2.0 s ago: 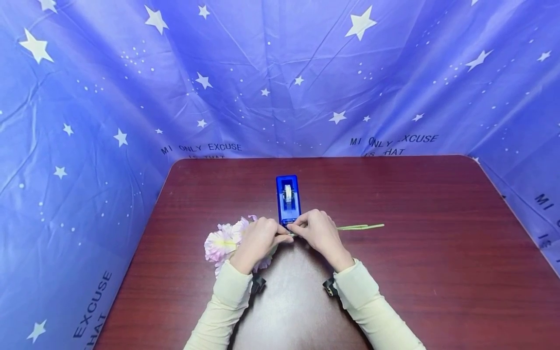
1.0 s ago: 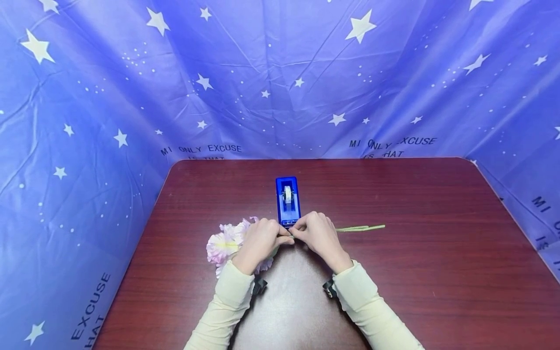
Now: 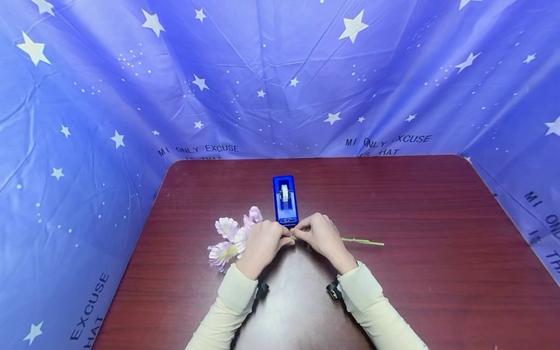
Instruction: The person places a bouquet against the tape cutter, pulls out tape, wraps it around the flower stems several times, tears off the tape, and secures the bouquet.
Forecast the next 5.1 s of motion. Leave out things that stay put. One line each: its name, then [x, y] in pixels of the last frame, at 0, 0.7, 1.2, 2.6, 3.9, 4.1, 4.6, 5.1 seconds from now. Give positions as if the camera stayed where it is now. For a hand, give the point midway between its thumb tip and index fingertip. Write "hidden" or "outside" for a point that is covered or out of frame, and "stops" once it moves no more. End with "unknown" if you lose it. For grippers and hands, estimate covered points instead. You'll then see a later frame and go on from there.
bouquet of pink flowers with green stems: [292, 235] [292, 235] [290, 233] [284, 221] [283, 217] stops
left hand: [300, 240] [297, 239] [297, 236] [288, 222] [290, 220] stops
right hand: [300, 233] [300, 235] [301, 227] [296, 217] stops

